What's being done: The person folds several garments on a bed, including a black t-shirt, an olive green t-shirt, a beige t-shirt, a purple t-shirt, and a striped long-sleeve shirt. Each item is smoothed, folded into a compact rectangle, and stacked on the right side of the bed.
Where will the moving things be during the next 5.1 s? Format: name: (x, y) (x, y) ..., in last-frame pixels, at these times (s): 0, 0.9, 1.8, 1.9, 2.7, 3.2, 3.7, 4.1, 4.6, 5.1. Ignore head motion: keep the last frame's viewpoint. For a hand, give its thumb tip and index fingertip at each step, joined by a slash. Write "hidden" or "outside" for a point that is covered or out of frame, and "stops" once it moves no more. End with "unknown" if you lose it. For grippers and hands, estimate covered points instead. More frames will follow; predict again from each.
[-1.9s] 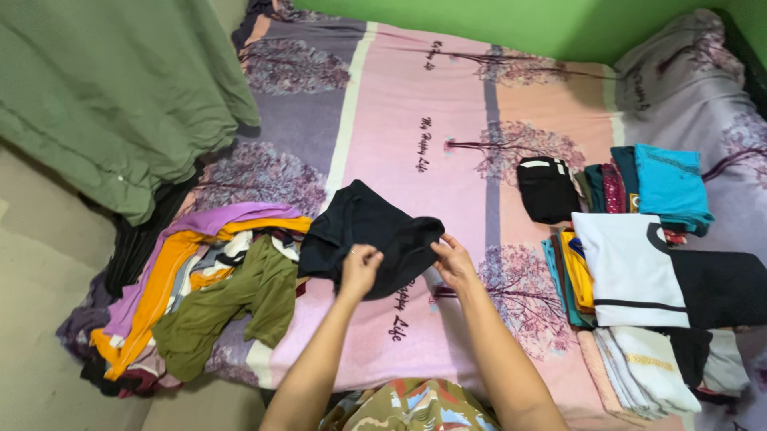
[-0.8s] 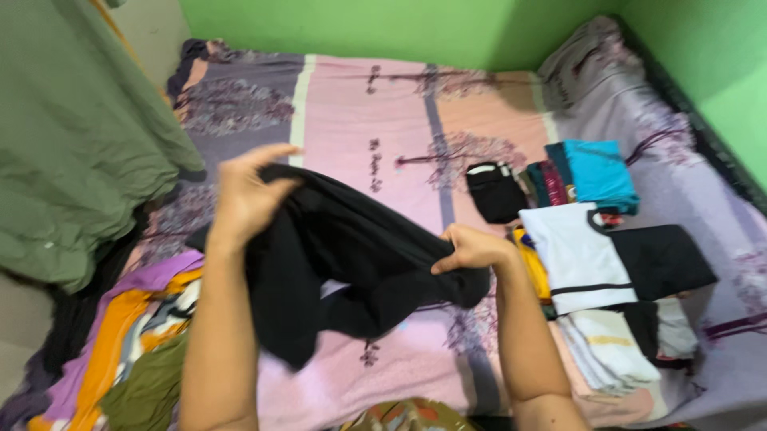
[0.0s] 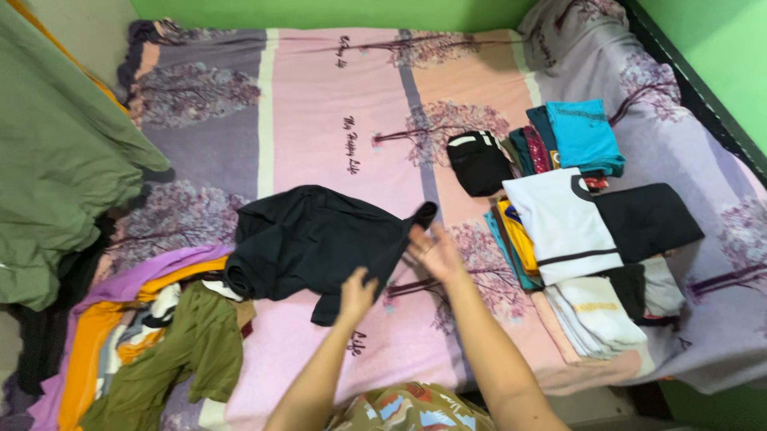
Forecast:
black t-shirt: (324, 242) (326, 241) (325, 255) (322, 255) (366, 281) (360, 251) (342, 276) (351, 273) (358, 269) (361, 263)
left hand: (377, 277)/(369, 264) (383, 272)/(383, 270) (340, 283)/(335, 280) (342, 272)/(348, 269) (321, 244)/(339, 247) (314, 213)/(343, 214) (259, 301)/(272, 262) (326, 289)/(353, 283) (295, 291)/(279, 290) (347, 265)/(334, 266)
right hand: (436, 227)/(423, 229) (393, 274)/(392, 261) (363, 282)/(368, 238) (357, 273)/(357, 240) (427, 233)/(425, 205) (350, 252)/(339, 245) (430, 205)/(420, 199) (402, 234)/(399, 209) (402, 251)/(402, 234) (398, 271)/(416, 253)

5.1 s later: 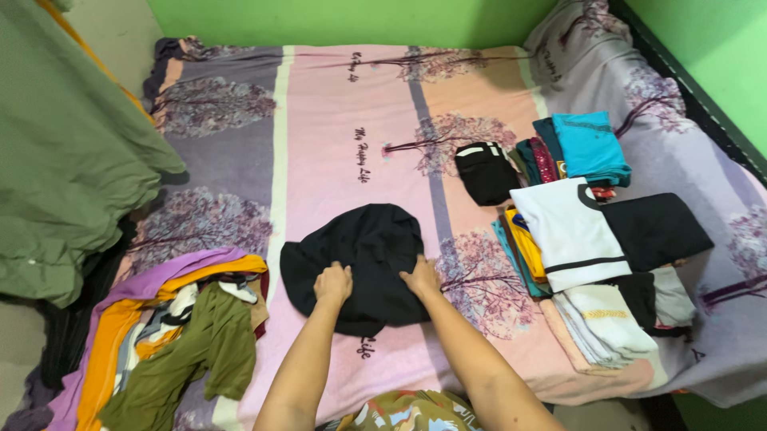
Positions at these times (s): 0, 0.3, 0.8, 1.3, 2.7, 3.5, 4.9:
black t-shirt: (366, 266) (367, 272) (357, 273) (384, 274) (379, 277) (364, 288) (364, 277)
left hand: (352, 268)/(340, 269) (349, 278)/(337, 270) (271, 237)/(273, 234) (274, 285)/(274, 303) (304, 236)/(276, 189) (262, 304)/(258, 297) (228, 269)/(227, 270)
right hand: (403, 274)/(419, 256) (408, 272)/(422, 274) (455, 217)/(455, 217) (481, 238)/(474, 222) (472, 223)/(471, 194) (487, 239)/(492, 235) (485, 207)/(487, 205)

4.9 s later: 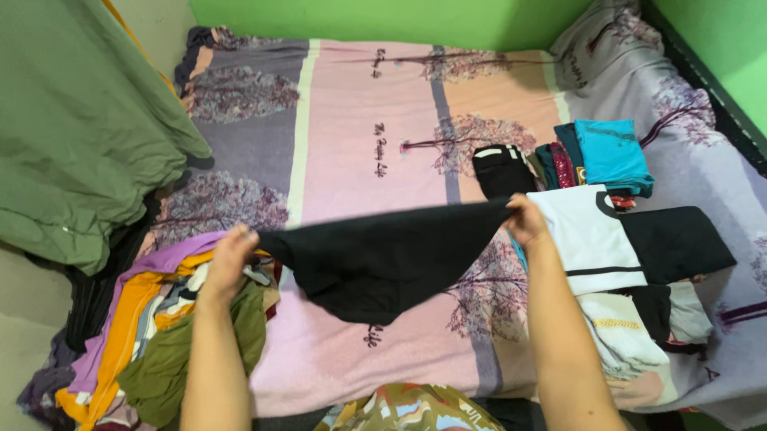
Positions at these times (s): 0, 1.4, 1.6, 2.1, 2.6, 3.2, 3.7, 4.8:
black t-shirt: (383, 257) (373, 202) (377, 210) (385, 246) (407, 193) (393, 264) stops
left hand: (255, 238)/(254, 239) (265, 172)/(251, 157) (265, 189)/(251, 167) (250, 181)/(254, 165) (267, 209)/(285, 214) (303, 263)/(299, 263) (315, 221)/(311, 218) (315, 281)/(290, 277)
right hand: (509, 200)/(511, 198) (499, 161)/(507, 150) (496, 176)/(503, 160) (508, 169)/(505, 161) (523, 210)/(514, 199) (485, 272)/(488, 263) (350, 295)/(346, 268) (450, 275)/(448, 257)

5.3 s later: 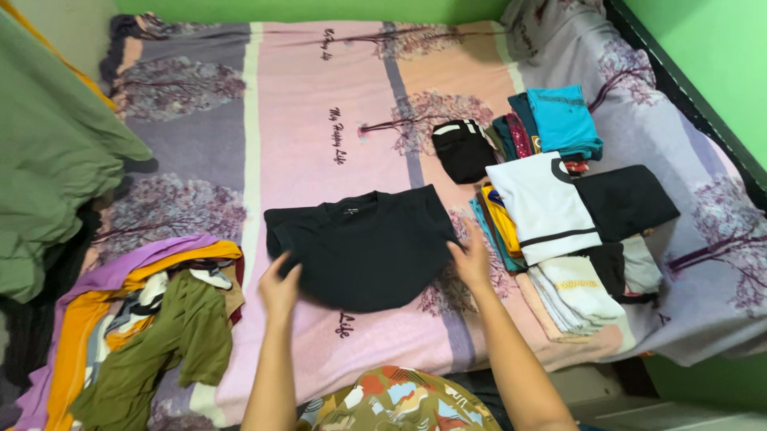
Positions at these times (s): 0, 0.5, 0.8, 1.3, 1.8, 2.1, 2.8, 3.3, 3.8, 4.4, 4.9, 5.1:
black t-shirt: (362, 249) (385, 266) (398, 285) (389, 228) (370, 225) (370, 279) (365, 250) (361, 238) (373, 242) (558, 149) (561, 184) (551, 183)
left hand: (298, 265)/(285, 252) (392, 241)/(384, 216) (398, 253)/(407, 244) (353, 190)/(347, 181) (336, 290)/(348, 261) (360, 330)/(351, 323) (318, 252)/(324, 249) (321, 231)/(312, 234) (338, 241)/(326, 246) (453, 237)/(456, 231) (498, 254)/(501, 249) (498, 253)/(501, 248)
right hand: (451, 245)/(463, 224) (409, 252)/(407, 240) (418, 244)/(421, 236) (444, 167)/(449, 167) (439, 265)/(436, 256) (436, 319)/(434, 312) (394, 225)/(392, 233) (396, 209)/(406, 208) (401, 221)/(402, 218) (589, 169)/(607, 163) (565, 189)/(600, 170) (541, 195)/(571, 180)

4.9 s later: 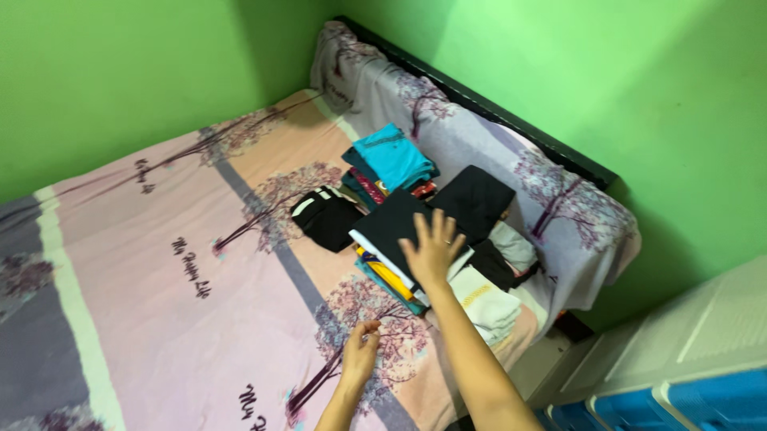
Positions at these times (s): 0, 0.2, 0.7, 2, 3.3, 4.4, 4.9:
black t-shirt: (401, 230) (396, 229) (404, 254) stops
olive green t-shirt: hidden hidden hidden outside outside (221, 425) outside
left hand: (376, 333)/(378, 325) (376, 332)/(378, 323) (340, 359)/(340, 350) outside outside outside outside
right hand: (401, 241)/(418, 213) (386, 254)/(405, 226) (326, 324)/(327, 308) outside outside (302, 337)/(291, 348) (254, 394)/(268, 347)

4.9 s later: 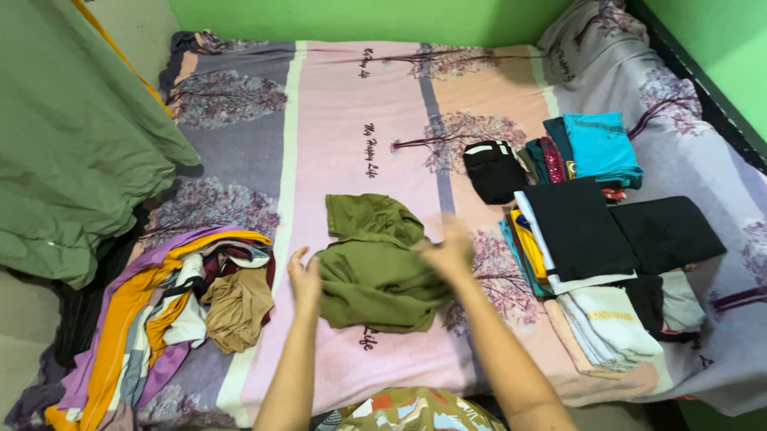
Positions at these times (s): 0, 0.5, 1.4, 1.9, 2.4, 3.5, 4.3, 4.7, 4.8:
olive green t-shirt: (378, 269) (387, 267) (386, 266) (397, 282) (397, 268) (383, 245) (351, 251) (372, 259) (370, 256)
left hand: (315, 259)/(306, 249) (393, 254)/(353, 222) (345, 215)/(363, 212) (394, 239)/(398, 235) (383, 246)/(389, 232) (313, 210)/(335, 205) (371, 262)/(378, 256) (327, 230)/(355, 223) (298, 225)/(337, 218)
right hand: (418, 247)/(444, 221) (407, 232)/(397, 226) (424, 234)/(418, 229) (440, 241)/(429, 241) (429, 237)/(421, 230) (461, 252)/(462, 244) (393, 256)/(383, 252) (418, 234)/(390, 234) (443, 224)/(409, 227)

